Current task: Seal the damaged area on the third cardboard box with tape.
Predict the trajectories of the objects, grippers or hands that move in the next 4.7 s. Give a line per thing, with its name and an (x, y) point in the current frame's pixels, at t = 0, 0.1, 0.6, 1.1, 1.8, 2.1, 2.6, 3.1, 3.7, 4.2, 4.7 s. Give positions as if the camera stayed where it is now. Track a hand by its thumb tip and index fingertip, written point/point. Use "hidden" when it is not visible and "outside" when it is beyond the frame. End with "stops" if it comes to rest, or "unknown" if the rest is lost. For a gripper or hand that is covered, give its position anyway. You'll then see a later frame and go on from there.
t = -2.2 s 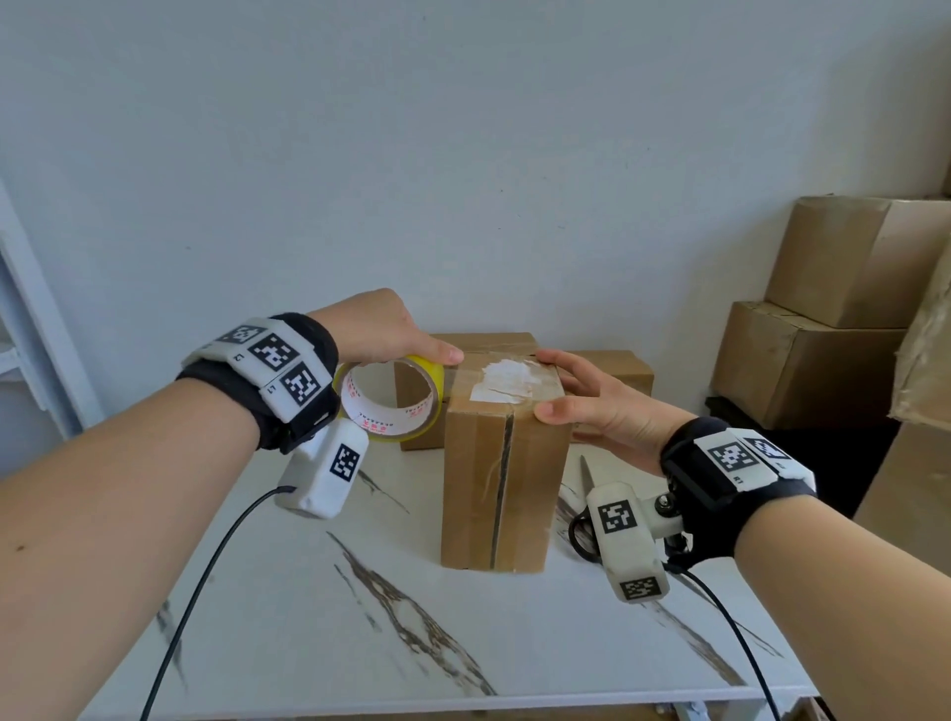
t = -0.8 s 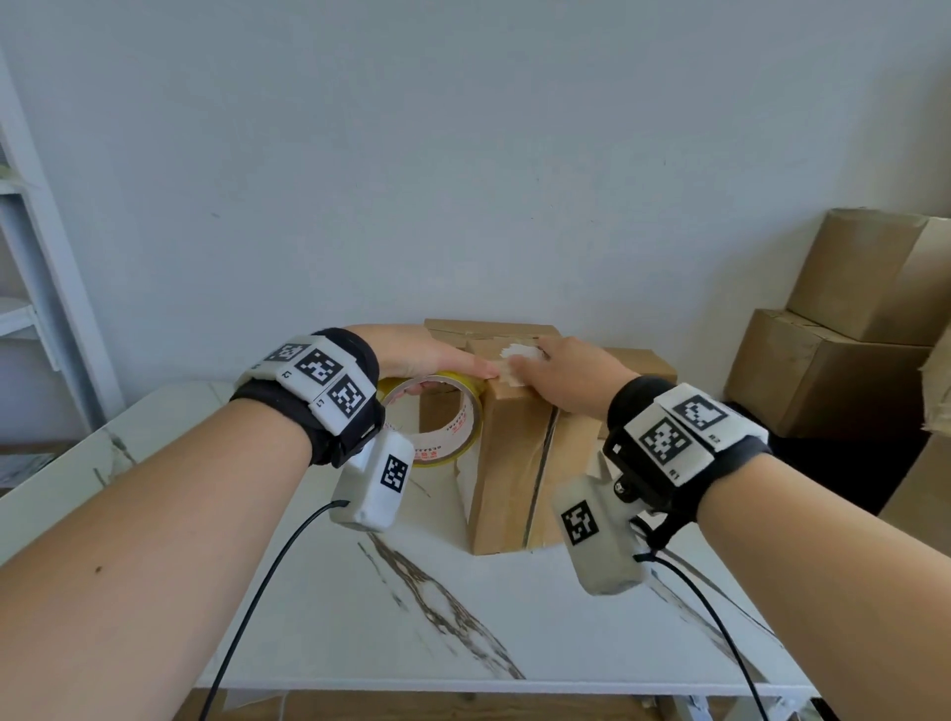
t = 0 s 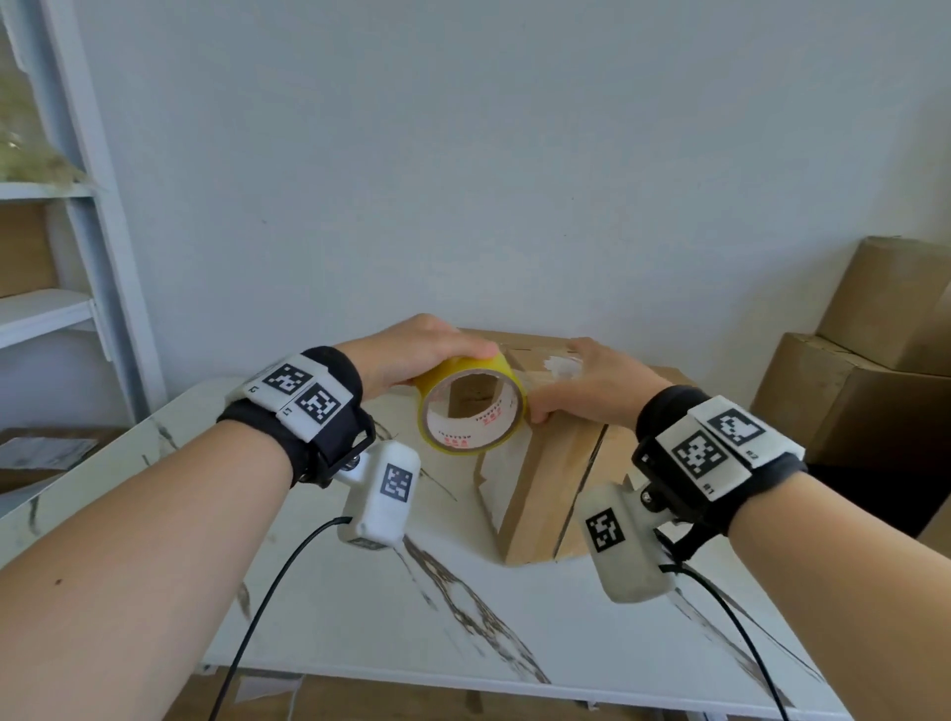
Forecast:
yellow tape roll: (470, 403) (480, 396) (375, 398) (401, 431) (414, 466) (423, 477) (421, 473) (427, 483) (414, 475) (405, 459) (407, 321)
torn cardboard box with white label: (556, 464) (561, 463) (579, 454) (574, 464) (556, 476) (553, 475) (553, 477) (552, 477) (528, 484) (516, 485) (467, 445)
left hand: (499, 347)/(483, 372) (511, 337)/(491, 366) (440, 352)/(381, 341) (456, 398)/(402, 380) (467, 439)/(424, 418) (466, 442)/(429, 435) (487, 411)/(434, 448) (492, 430)/(431, 468) (453, 428)/(412, 431) (443, 405)/(419, 430) (423, 253)/(394, 288)
right hand: (531, 413)/(563, 357) (546, 402)/(577, 339) (621, 405)/(604, 396) (637, 425)/(625, 417) (619, 428)/(611, 433) (564, 416)/(596, 414) (608, 414)/(606, 427) (609, 423)/(606, 420) (476, 496)/(462, 405) (472, 517)/(429, 407) (448, 400)/(448, 302)

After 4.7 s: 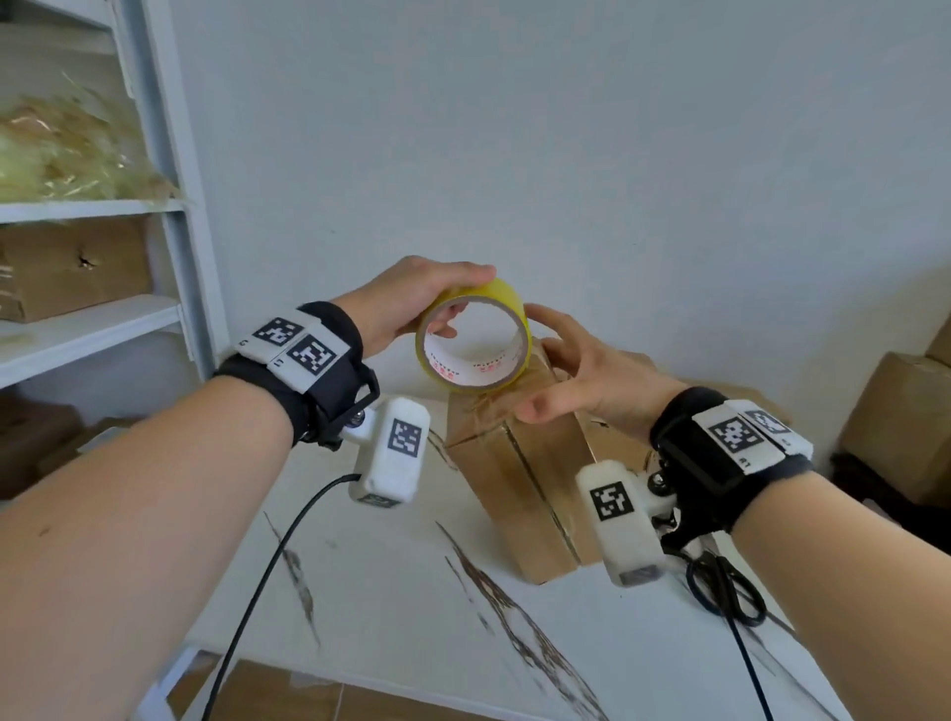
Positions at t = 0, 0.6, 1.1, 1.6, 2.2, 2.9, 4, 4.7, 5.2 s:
yellow tape roll: (474, 337) (594, 348) (542, 353) (497, 351) (484, 399) (494, 425) (511, 411) (539, 377) (460, 444)
torn cardboard box with white label: (532, 468) (600, 484) (611, 483) (605, 488) (602, 488) (594, 485) (603, 487) (600, 480) (613, 481)
left hand: (493, 268)/(462, 304) (633, 283)/(592, 307) (603, 318)/(559, 311) (568, 335)/(506, 307) (548, 373)/(498, 367) (554, 375)/(500, 390) (540, 347)/(524, 376) (564, 315)/(540, 340) (521, 403)/(466, 412)
right hand: (516, 422)/(514, 316) (616, 410)/(597, 363) (634, 423)/(619, 379) (638, 426)/(613, 379) (630, 423)/(613, 381) (639, 377)/(621, 375) (576, 411)/(606, 375) (626, 387)/(646, 361) (675, 421)/(682, 412)

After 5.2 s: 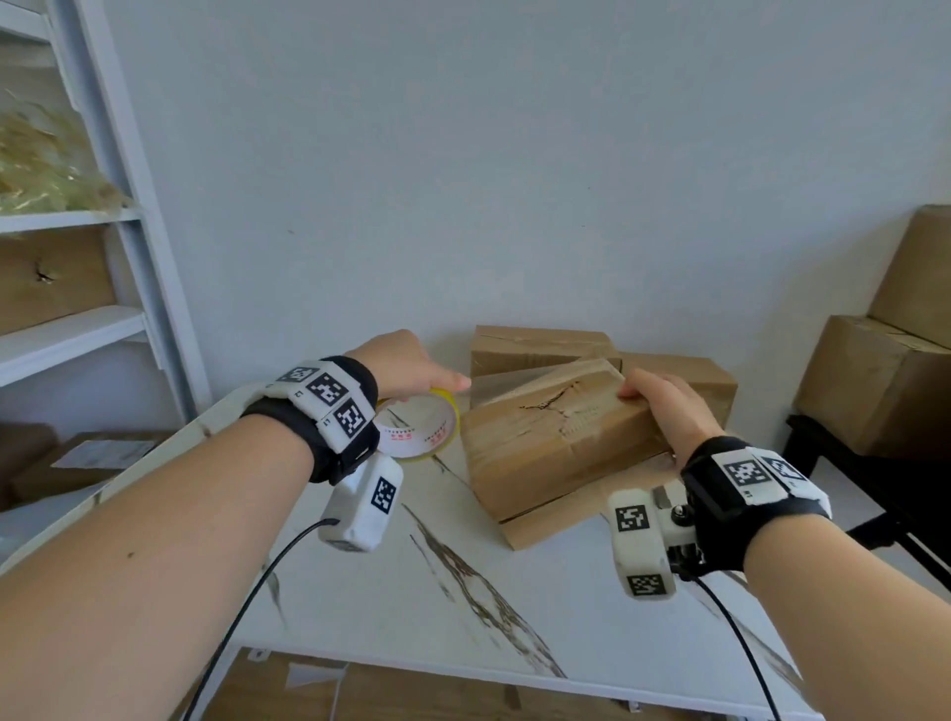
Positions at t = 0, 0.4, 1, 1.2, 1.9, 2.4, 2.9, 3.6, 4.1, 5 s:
yellow tape roll: (413, 424) (418, 441) (416, 456) (404, 459) (384, 493) (388, 470) (389, 463) (385, 461) (389, 463) (371, 431)
torn cardboard box with white label: (565, 450) (555, 468) (550, 484) (537, 483) (517, 504) (517, 502) (515, 498) (519, 498) (510, 500) (501, 484)
left hand: (471, 381)/(417, 393) (481, 418)/(422, 421) (476, 443)/(429, 452) (463, 446)/(418, 456) (449, 477)/(396, 509) (450, 446)/(413, 462) (447, 440)/(416, 456) (446, 442)/(412, 458) (447, 443)/(404, 460) (409, 379)/(377, 406)
right hand: (617, 388)/(626, 381) (609, 417)/(611, 423) (621, 430)/(605, 428) (592, 411)/(575, 428) (577, 402)/(589, 431) (554, 414)/(576, 412) (576, 420)/(570, 430) (516, 439)/(552, 397) (518, 411)/(553, 412) (436, 517)/(419, 385)

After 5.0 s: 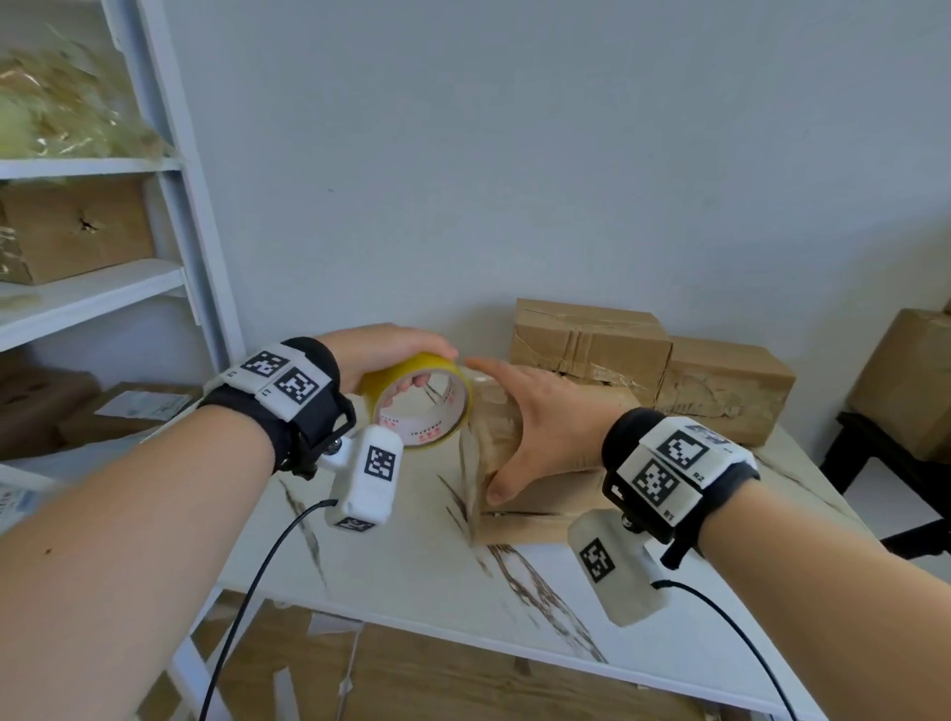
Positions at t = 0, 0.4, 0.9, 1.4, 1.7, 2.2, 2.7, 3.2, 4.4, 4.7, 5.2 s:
yellow tape roll: (416, 401) (388, 371) (383, 393) (432, 354) (484, 349) (507, 381) (508, 381) (548, 367) (457, 432) (476, 451) (469, 460)
torn cardboard box with white label: (550, 465) (513, 436) (538, 431) (559, 422) (595, 431) (596, 445) (596, 448) (617, 437) (648, 433) (653, 444) (626, 452)
left hand: (456, 350)/(424, 376) (429, 318)/(380, 342) (449, 372)/(422, 396) (489, 345)/(456, 349) (551, 330)/(508, 335) (570, 336)/(537, 367) (538, 331)/(531, 366) (583, 307)/(564, 343) (512, 389)/(463, 387) (529, 411)/(476, 400) (554, 410)/(481, 443)
right hand: (482, 494)/(466, 357) (461, 453)/(460, 330) (516, 372)/(527, 302) (558, 375)/(547, 269) (604, 353)/(580, 316) (570, 343)/(557, 332) (562, 403)/(544, 319) (607, 385)/(602, 312) (696, 381)/(700, 393) (712, 406)/(709, 414) (682, 422)/(681, 431)

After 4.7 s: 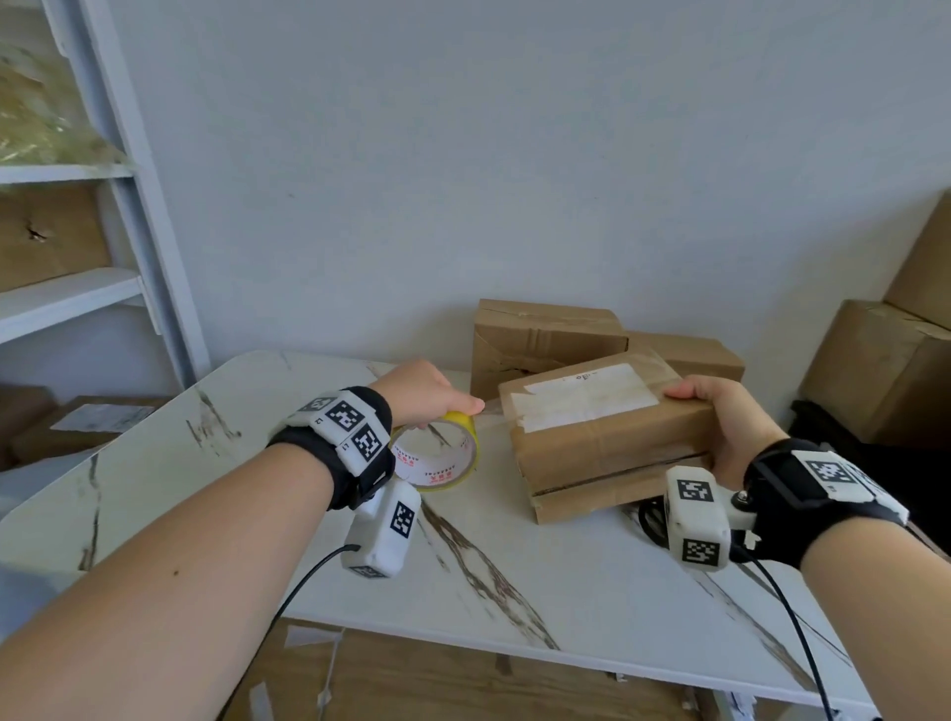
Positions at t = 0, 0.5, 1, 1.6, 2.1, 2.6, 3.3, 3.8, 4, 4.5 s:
yellow tape roll: (432, 449) (427, 458) (427, 460) (429, 462) (428, 463) (416, 431) (459, 300) (529, 300) (568, 304) (563, 301)
torn cardboard box with white label: (606, 436) (582, 445) (575, 444) (572, 446) (550, 452) (532, 439) (526, 419) (562, 428) (581, 429) (589, 435)
left hand: (485, 408)/(431, 398) (509, 406)/(439, 441) (505, 404)/(444, 415) (503, 404)/(442, 437) (467, 413)/(434, 435) (453, 365)/(433, 394) (469, 231)/(444, 270) (552, 228)/(521, 263) (596, 231)/(548, 270) (615, 240)/(563, 255)
right hand: (659, 397)/(659, 404) (634, 414)/(633, 422) (584, 383)/(625, 368) (540, 401)/(554, 357) (498, 471)/(481, 369) (475, 455)/(447, 362) (530, 355)/(509, 300) (540, 366)/(538, 324) (574, 377)/(562, 332) (599, 375)/(600, 332)

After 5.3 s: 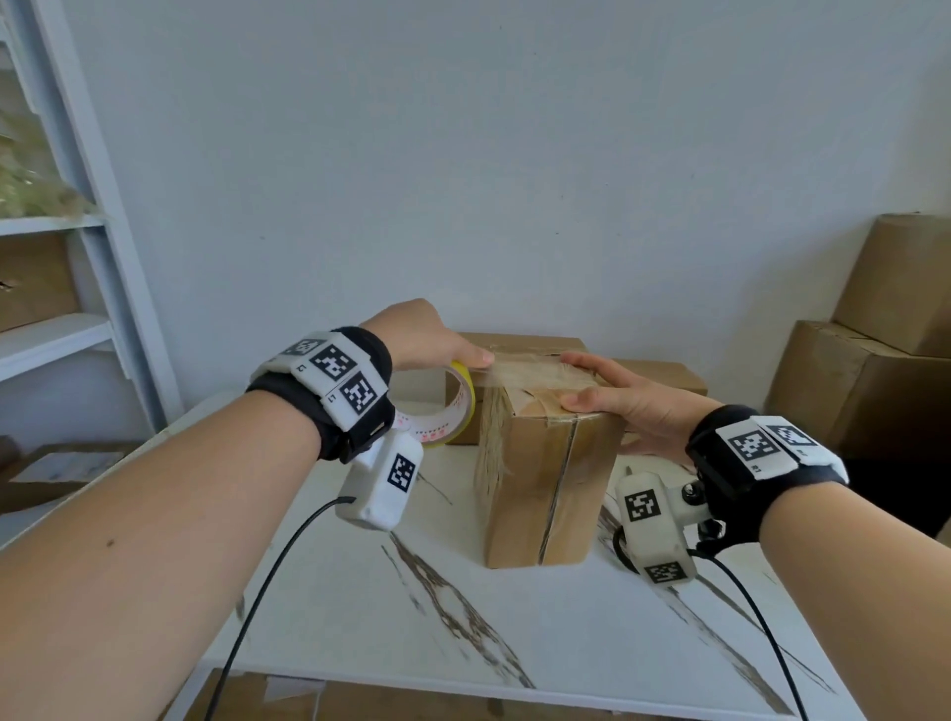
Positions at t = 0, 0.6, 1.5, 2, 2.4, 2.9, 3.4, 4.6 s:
yellow tape roll: (428, 403) (436, 430) (441, 442) (455, 385) (451, 400) (400, 446) (398, 454) (393, 461)
torn cardboard box with white label: (545, 461) (545, 463) (541, 462) (520, 455) (527, 458) (532, 462) (530, 462) (517, 483)
left hand: (494, 357)/(439, 361) (510, 377)/(443, 402) (507, 380)/(439, 407) (468, 318)/(456, 346) (481, 332)/(443, 363) (445, 402)/(390, 410) (445, 415)/(395, 428) (437, 436)/(400, 440)
right hand: (553, 406)/(551, 359) (545, 364)/(562, 367) (504, 359)/(557, 383) (528, 377)/(554, 361) (549, 386)/(556, 379) (575, 408)/(576, 411) (578, 415)/(577, 424) (580, 431)/(549, 405)

